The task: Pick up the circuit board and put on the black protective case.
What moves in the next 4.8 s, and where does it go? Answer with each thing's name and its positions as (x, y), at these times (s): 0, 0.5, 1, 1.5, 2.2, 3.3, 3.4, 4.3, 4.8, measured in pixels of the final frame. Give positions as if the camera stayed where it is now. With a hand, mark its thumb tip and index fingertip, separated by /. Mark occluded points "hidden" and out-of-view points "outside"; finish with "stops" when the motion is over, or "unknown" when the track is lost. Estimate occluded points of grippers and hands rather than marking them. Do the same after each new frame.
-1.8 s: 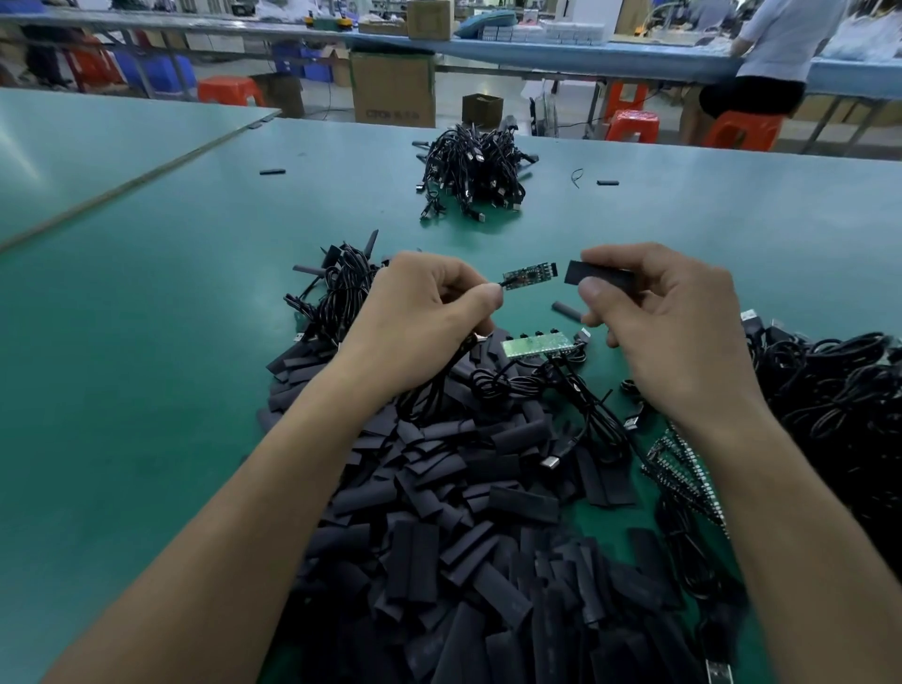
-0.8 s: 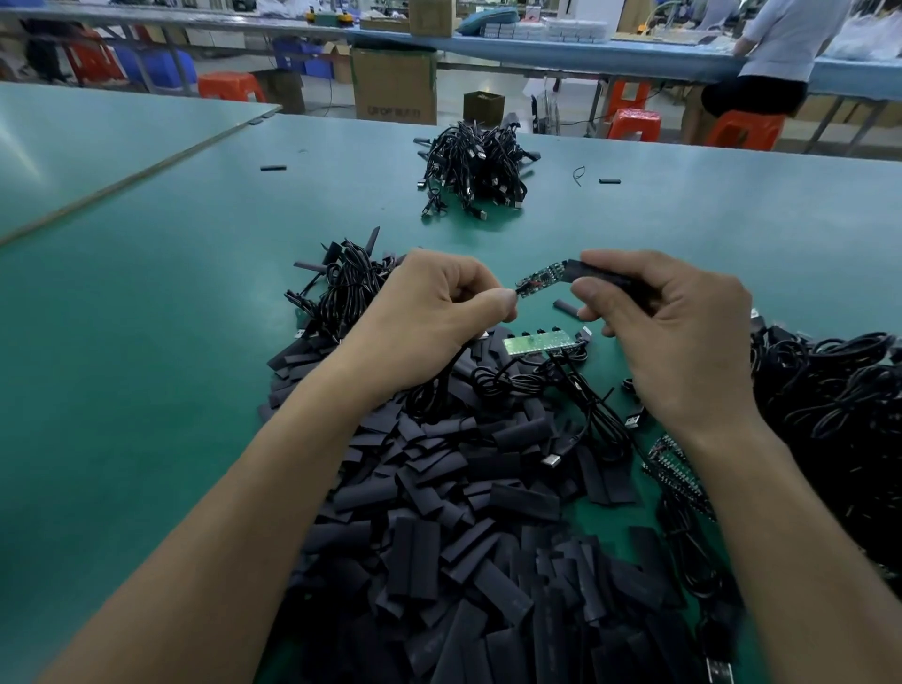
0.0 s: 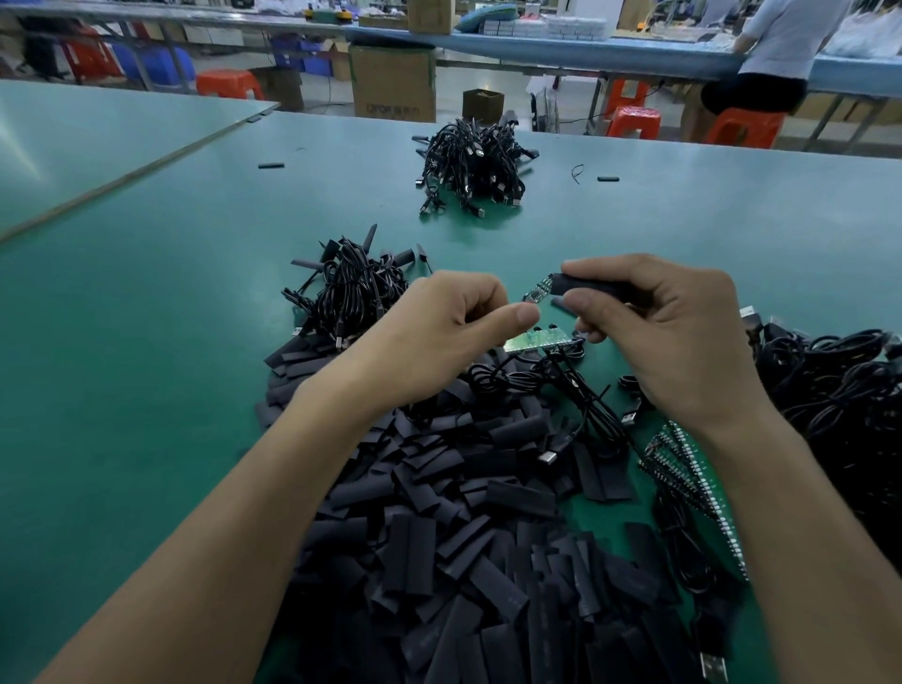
small circuit board with black USB cable: (538, 290) (535, 307) (533, 309) (534, 313) (531, 292) (372, 250) (371, 255) hidden hidden
black protective sleeve: (592, 288) (587, 302) (572, 308) (570, 313) (548, 272) hidden hidden hidden hidden
small circuit board with black USB cable: hidden hidden hidden hidden hidden hidden hidden (507, 323) (440, 225)
small circuit board with black USB cable: (550, 338) (550, 338) (550, 338) (550, 338) (550, 338) (579, 304) (581, 304) (558, 316) (615, 285)
left hand: (533, 304)/(491, 339) (527, 316)/(495, 337) (524, 297)/(521, 333) (523, 308)/(519, 340) (524, 295)/(520, 340) (410, 270)/(372, 257) (408, 270)/(356, 242) (517, 343)/(509, 340) (449, 211)/(459, 225)
right hand: (561, 294)/(565, 259) (561, 310)/(556, 276) (550, 314)/(546, 292) (538, 317)/(533, 287) (548, 274)/(562, 236) (541, 307)/(554, 308) (542, 306)/(551, 305) (524, 343)/(520, 331) (576, 296)/(583, 297)

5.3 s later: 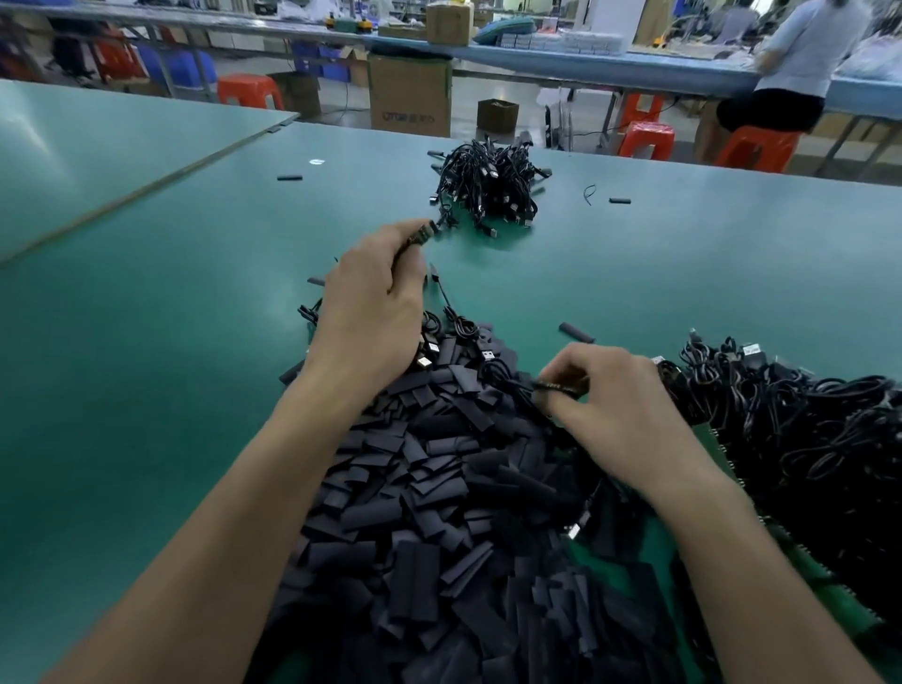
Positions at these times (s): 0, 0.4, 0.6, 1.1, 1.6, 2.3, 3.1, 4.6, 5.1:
small circuit board with black USB cable: (419, 237) (448, 246) (454, 250) (466, 259) (507, 313) (512, 309) (522, 305) (520, 331) (526, 335)
black protective sleeve: hidden hidden hidden (530, 376) (573, 326) (575, 296) (576, 309) (554, 332) (556, 333)
small circuit board with black USB cable: (561, 386) (542, 392) stops
left hand: (409, 251)/(429, 224) (431, 263)/(442, 245) (439, 259)/(454, 245) (454, 274)/(456, 257) (490, 315)/(500, 310) (492, 312)/(498, 306) (500, 310)/(506, 303) (514, 330)/(509, 346) (515, 339)/(517, 350)
right hand: (533, 395)/(536, 391) (532, 365)/(508, 360) (529, 386)/(532, 354) (516, 388)/(523, 375) (571, 311)/(584, 281) (552, 298)/(564, 267) (552, 313)/(565, 284) (536, 336)/(536, 319) (532, 340)/(533, 310)

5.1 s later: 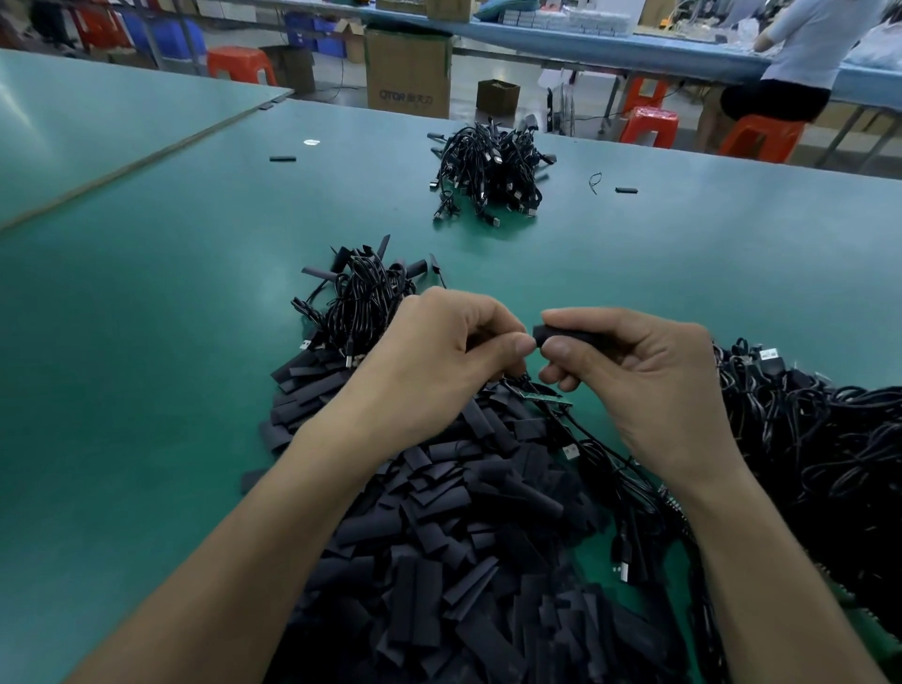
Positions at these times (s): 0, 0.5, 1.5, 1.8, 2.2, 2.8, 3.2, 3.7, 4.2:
small circuit board with black USB cable: (536, 337) (538, 321) (446, 268) (372, 252) hidden hidden hidden hidden hidden
black protective sleeve: (569, 337) (568, 297) (461, 213) (358, 222) hidden hidden hidden hidden hidden
small circuit board with black USB cable: hidden hidden hidden hidden (550, 329) (540, 345) (414, 213) (425, 232) (492, 288)
small circuit board with black USB cable: hidden hidden hidden hidden (573, 324) hidden hidden hidden (518, 412)
small circuit board with black USB cable: (551, 398) (551, 398) (551, 398) (572, 361) (591, 321) (567, 330) (555, 357) (542, 386) (531, 411)
left hand: (524, 341)/(525, 353) (527, 334)/(531, 351) (462, 306)/(457, 301) (388, 266)/(363, 245) (524, 309)/(511, 312) (540, 350)/(541, 360) (430, 219)/(425, 229) (428, 244)/(450, 211) (481, 295)/(486, 287)
right hand: (542, 343)/(545, 312) (557, 311)/(594, 261) (530, 350)/(559, 287) (551, 355)/(534, 343) (563, 330)/(585, 320) (567, 340)/(557, 337) (524, 382)/(514, 395) (466, 377)/(485, 377) (575, 303)/(570, 276)

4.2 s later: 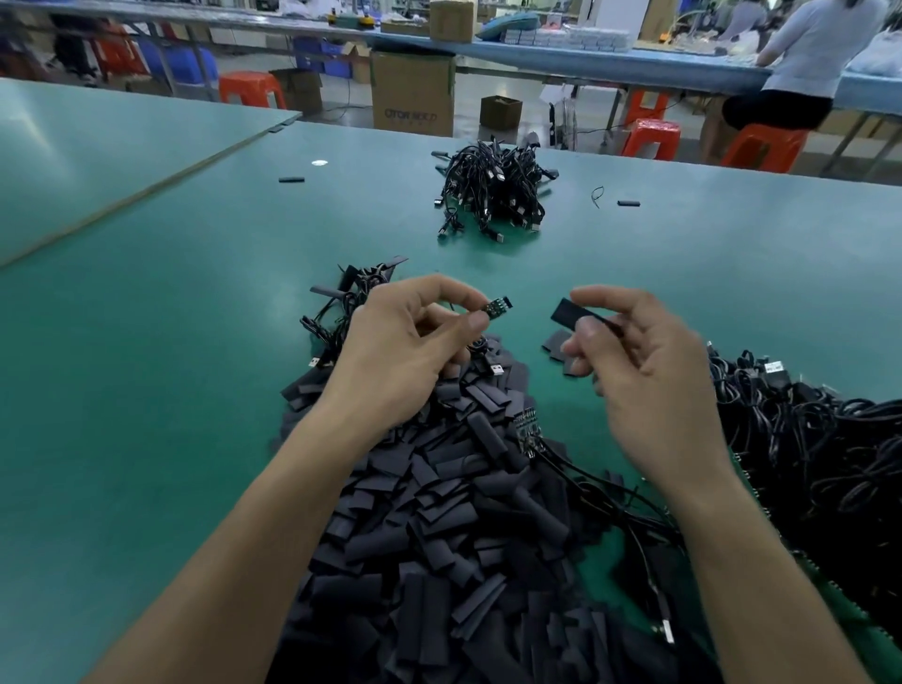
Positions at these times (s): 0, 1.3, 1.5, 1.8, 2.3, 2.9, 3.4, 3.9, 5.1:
small circuit board with black USB cable: (495, 307) (528, 337) (523, 353) (524, 350) (526, 344) (525, 352) (526, 346) (526, 341) hidden
black protective sleeve: (584, 319) (581, 344) (573, 360) (575, 367) (573, 349) (566, 353) (559, 333) (551, 320) hidden
small circuit board with black USB cable: (521, 430) (521, 430) (521, 430) (521, 430) (521, 430) (521, 430) (521, 430) (521, 430) (535, 373)
small circuit board with black USB cable: (534, 429) (534, 429) (534, 429) (534, 429) (534, 429) (534, 429) (534, 429) (534, 429) (554, 367)
left hand: (484, 315)/(489, 307) (516, 333)/(528, 334) (524, 356)/(528, 350) (527, 353)/(496, 343) (513, 342)/(503, 358) (511, 348)/(505, 370) (510, 348)/(514, 370) (516, 348)/(521, 366) (434, 290)/(435, 276)
right hand: (576, 321)/(570, 296) (552, 343)/(555, 307) (543, 368)/(536, 326) (535, 369)/(525, 337) (543, 348)/(545, 327) (547, 348)/(545, 336) (557, 327)/(591, 284) (549, 324)/(571, 281) (533, 382)/(554, 371)

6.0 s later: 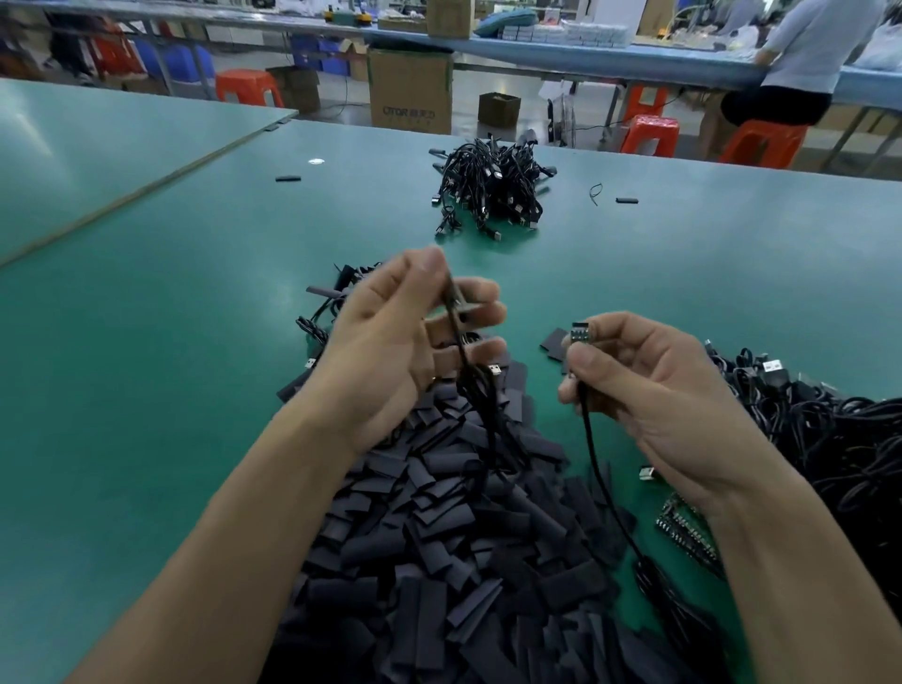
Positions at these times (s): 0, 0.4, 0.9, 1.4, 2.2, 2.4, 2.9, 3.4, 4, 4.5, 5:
small circuit board with black USB cable: (450, 286) (423, 243) (470, 277) (509, 320) (510, 318) (513, 320) (516, 336) (519, 351) (521, 354) (522, 352) (518, 340)
black protective sleeve: hidden hidden hidden (581, 310) (565, 331) (565, 328) (556, 365) (565, 353) (564, 356) (550, 333) (538, 312)
small circuit board with black USB cable: (579, 341) (467, 454) (467, 454) (467, 454) (467, 454) (467, 454) (467, 454) (467, 454) (467, 454) hidden hidden
left hand: (445, 257)/(461, 287) (406, 233)/(442, 232) (466, 293)/(465, 284) (500, 315)/(502, 308) (494, 303)/(496, 321) (499, 310)/(501, 327) (517, 345)/(491, 335) (509, 353)/(502, 355) (516, 358)/(498, 367) (513, 360)/(512, 372) (517, 347)/(517, 360)
right hand: (567, 355)/(572, 351) (487, 392)/(488, 404) (489, 401)/(497, 401) (565, 312)/(563, 285) (544, 327)/(547, 294) (541, 326)/(549, 285) (514, 371)/(506, 338) (530, 356)/(529, 336) (534, 352)/(530, 338) (535, 342)/(550, 282) (535, 319)/(557, 276)

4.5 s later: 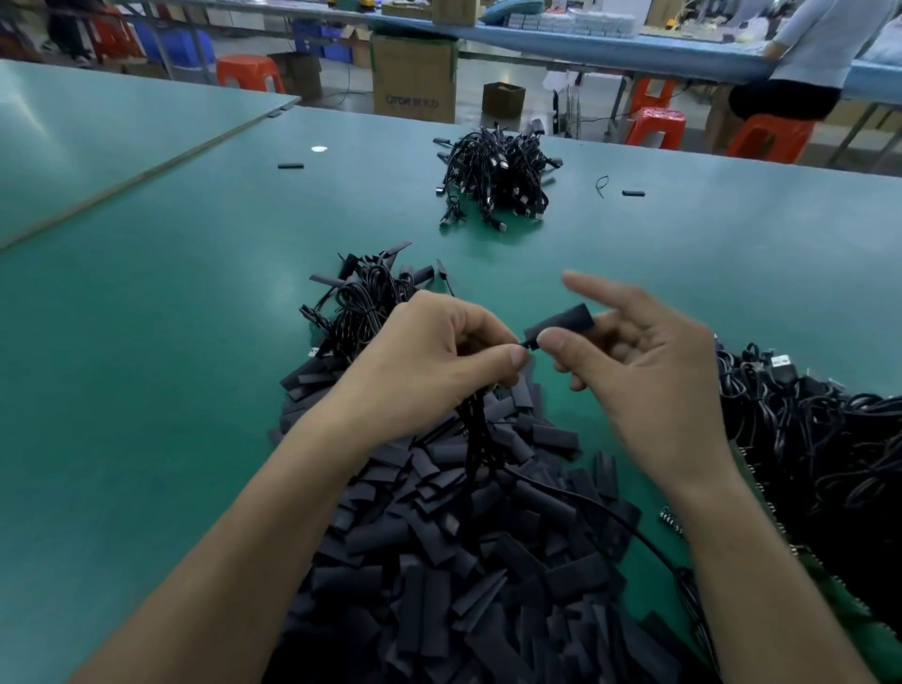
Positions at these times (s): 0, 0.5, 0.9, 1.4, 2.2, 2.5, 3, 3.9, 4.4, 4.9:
small circuit board with black USB cable: (530, 343) (527, 330) (548, 311) (369, 211) hidden hidden hidden hidden hidden hidden
black protective sleeve: (560, 324) (548, 302) (584, 292) (387, 187) hidden hidden hidden hidden hidden hidden
small circuit board with black USB cable: hidden hidden hidden hidden (534, 270) (415, 165) (475, 247) (529, 302) stops
black protective sleeve: hidden hidden hidden hidden hidden hidden (525, 348) (594, 306) stops
left hand: (521, 351)/(519, 363) (525, 338)/(525, 351) (526, 392)/(516, 360) (375, 276)/(387, 268) (512, 308)/(525, 318) (387, 204)/(429, 215) (444, 243)/(456, 259) (497, 293)/(486, 346) (509, 295)/(499, 358) (506, 292)/(492, 358)
right hand: (544, 332)/(561, 272) (544, 309)/(568, 266) (572, 293)/(620, 275) (460, 454)/(479, 443) (572, 294)/(556, 296) (493, 413)/(497, 401) (522, 357)/(525, 350) (578, 303)/(588, 279) (578, 299)/(581, 288) (576, 305)/(581, 276)

